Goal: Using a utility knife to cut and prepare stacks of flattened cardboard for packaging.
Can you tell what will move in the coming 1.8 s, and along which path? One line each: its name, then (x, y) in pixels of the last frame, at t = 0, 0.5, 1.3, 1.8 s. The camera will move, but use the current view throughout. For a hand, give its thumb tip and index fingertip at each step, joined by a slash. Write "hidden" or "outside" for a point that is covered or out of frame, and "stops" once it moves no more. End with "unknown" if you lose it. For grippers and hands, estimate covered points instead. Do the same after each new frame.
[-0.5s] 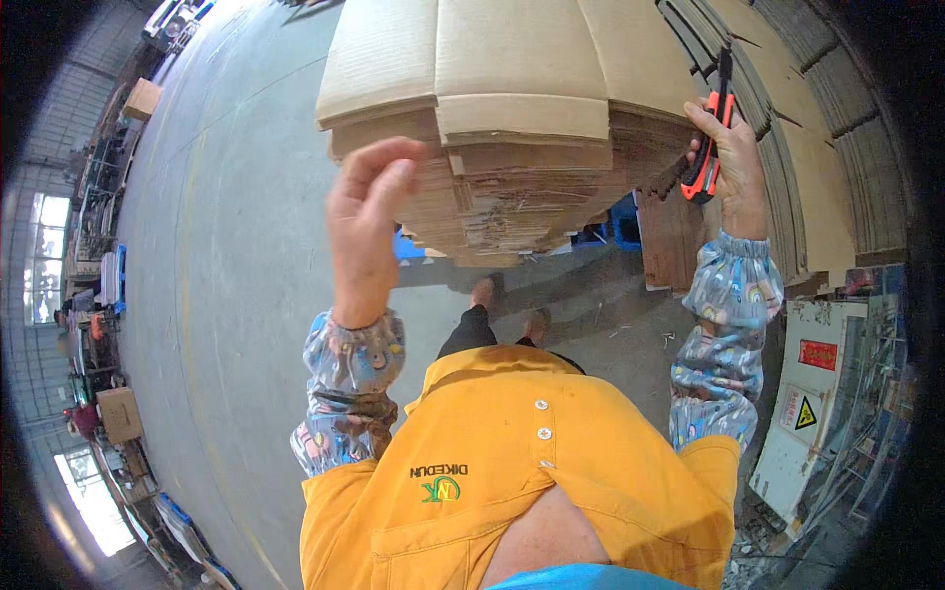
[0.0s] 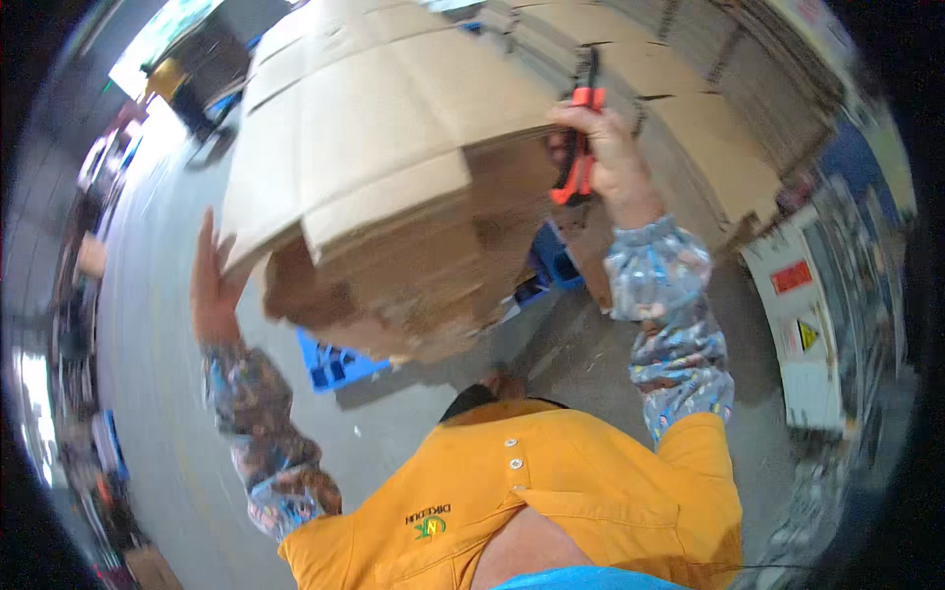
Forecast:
orange and black utility knife: (579, 136) (699, 88) (753, 257) (756, 248)
flattened cardboard box sheet: (376, 115) (460, 95) (644, 128) (652, 129)
left hand: (231, 255)/(216, 220) (299, 286)/(283, 256) (666, 244)/(648, 236) (652, 164)/(612, 153)
right hand: (558, 109)/(560, 108) (683, 43)/(678, 35) (749, 240)/(752, 246) (750, 231)/(755, 231)

